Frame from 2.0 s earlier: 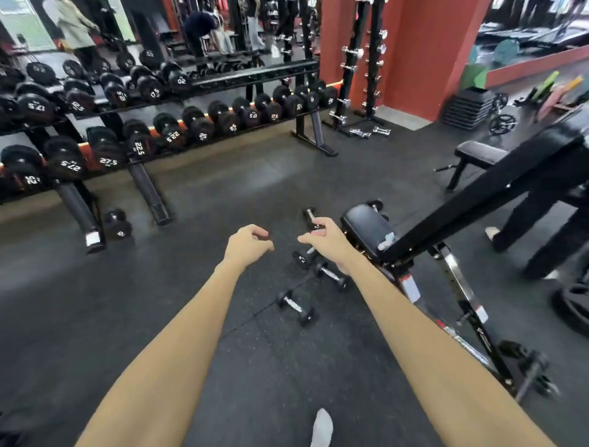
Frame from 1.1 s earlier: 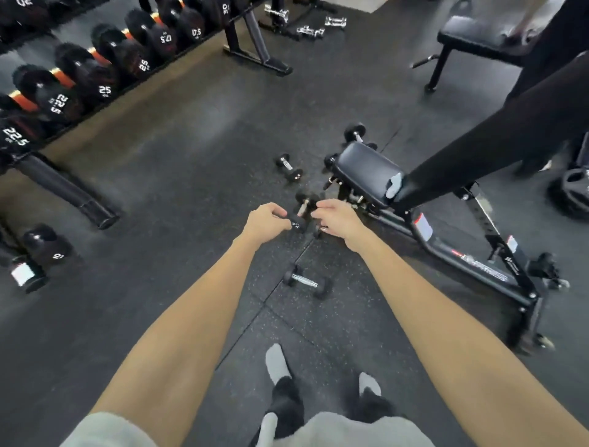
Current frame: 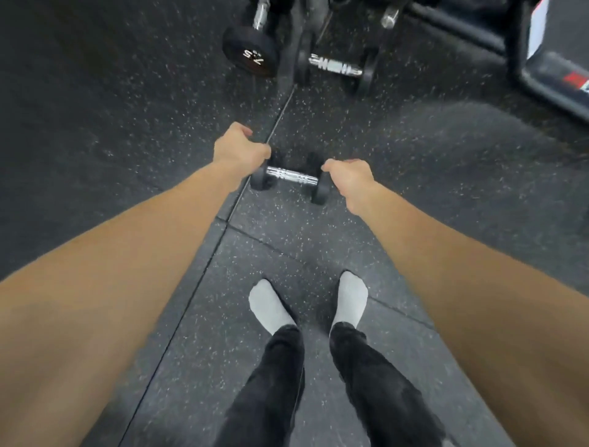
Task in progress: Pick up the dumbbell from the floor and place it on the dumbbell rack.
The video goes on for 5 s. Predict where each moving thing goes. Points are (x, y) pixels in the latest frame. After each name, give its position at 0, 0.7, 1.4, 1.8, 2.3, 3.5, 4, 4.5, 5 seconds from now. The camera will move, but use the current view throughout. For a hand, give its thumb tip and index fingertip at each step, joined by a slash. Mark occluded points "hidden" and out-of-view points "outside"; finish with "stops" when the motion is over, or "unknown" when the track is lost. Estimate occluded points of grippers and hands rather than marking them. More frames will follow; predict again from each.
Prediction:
black dumbbell with chrome handle: (292, 176) (291, 186) (205, 55) hidden hidden hidden hidden hidden hidden
left hand: (267, 146)/(249, 133) (268, 197)/(261, 186) (89, 13)/outside unknown
right hand: (323, 165)/(335, 170) (316, 192)/(320, 181) (262, 104)/(285, 79) unknown

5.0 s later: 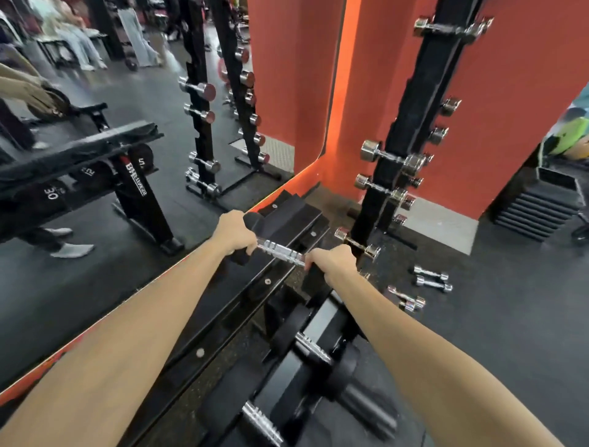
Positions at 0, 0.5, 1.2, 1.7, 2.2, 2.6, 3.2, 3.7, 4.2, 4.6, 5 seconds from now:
black dumbbell with chrome handle: (281, 252) (223, 263) (154, 333) (157, 321) (162, 329) stops
left hand: (252, 255)/(246, 229) (195, 267)/(194, 250) (121, 324)/(128, 287) (137, 295)/(142, 277) (139, 311)/(149, 297) outside unknown
right hand: (304, 266)/(316, 263) (241, 275)/(259, 272) (167, 363)/(195, 347) (172, 332)/(186, 334) (186, 333)/(193, 332) outside/(219, 436) unknown

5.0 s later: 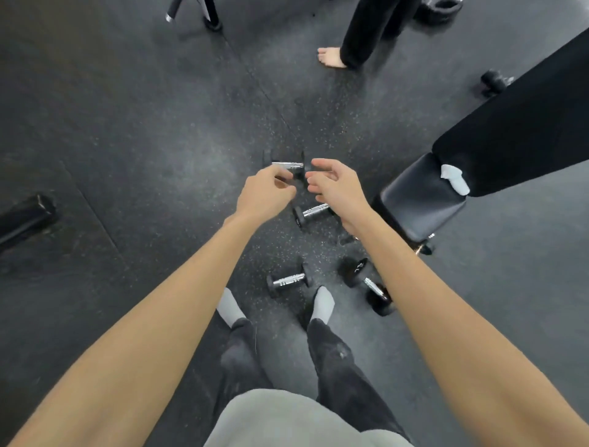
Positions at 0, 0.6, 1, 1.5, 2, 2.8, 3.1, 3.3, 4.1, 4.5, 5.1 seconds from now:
small black dumbbell with chrome handle: (289, 279) (289, 279) (291, 280) (287, 278) (221, 271) hidden hidden hidden outside outside outside
left hand: (292, 191)/(295, 177) (309, 269)/(310, 261) (282, 283)/(267, 279) (275, 289)/(265, 278) (202, 301)/(192, 293) unknown
right hand: (312, 177)/(311, 164) (323, 263)/(323, 256) (305, 278)/(316, 272) (304, 284)/(303, 279) (247, 279)/(244, 272) unknown

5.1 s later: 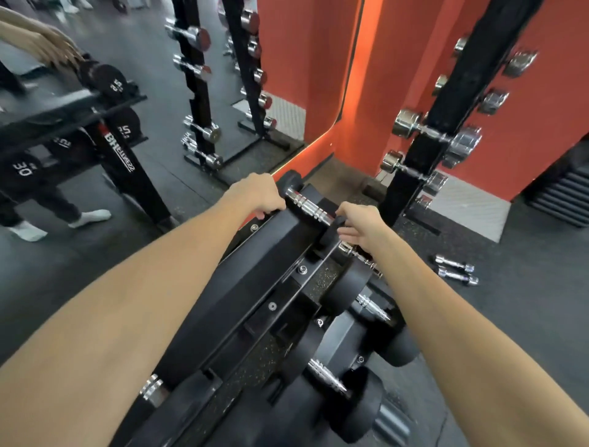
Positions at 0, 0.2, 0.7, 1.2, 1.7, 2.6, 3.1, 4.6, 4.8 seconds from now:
left hand: (283, 204)/(276, 207) (283, 230)/(270, 237) outside unknown
right hand: (337, 212)/(337, 214) (337, 230)/(330, 233) outside unknown

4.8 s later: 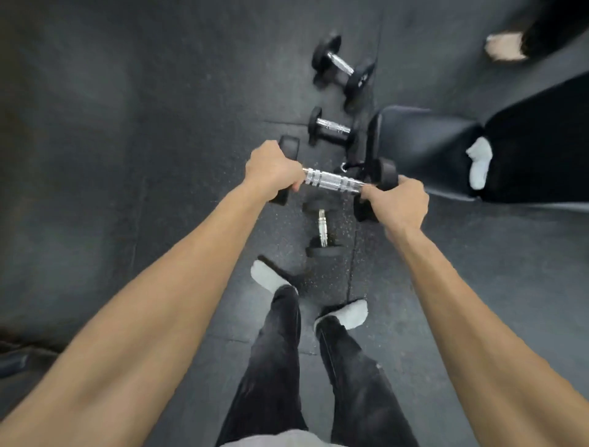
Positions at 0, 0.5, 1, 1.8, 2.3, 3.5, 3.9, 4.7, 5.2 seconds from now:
black dumbbell with chrome handle: (331, 182) outside hidden outside outside outside outside hidden hidden
left hand: (297, 188)/(286, 165) outside unknown
right hand: (361, 186)/(372, 193) outside unknown

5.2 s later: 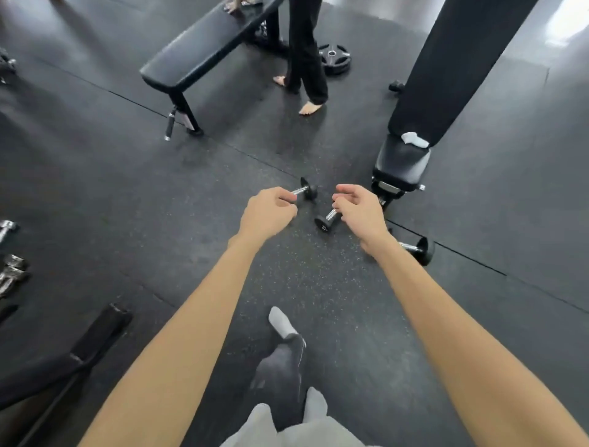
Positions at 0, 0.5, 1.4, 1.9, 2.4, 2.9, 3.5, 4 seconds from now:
small black dumbbell with chrome handle: (330, 217) (330, 217) (330, 215) (329, 216) (299, 194) (246, 131) outside outside
left hand: (293, 209)/(300, 197) (312, 154)/(319, 150) (323, 216)/(319, 220) (323, 218)/(317, 219) (293, 196)/(287, 195) (243, 137)/(237, 136) outside outside
right hand: (339, 202)/(335, 189) (347, 154)/(345, 151) (334, 201)/(341, 195) (341, 207)/(335, 203) (316, 184)/(309, 176) (270, 115)/(257, 103) outside outside

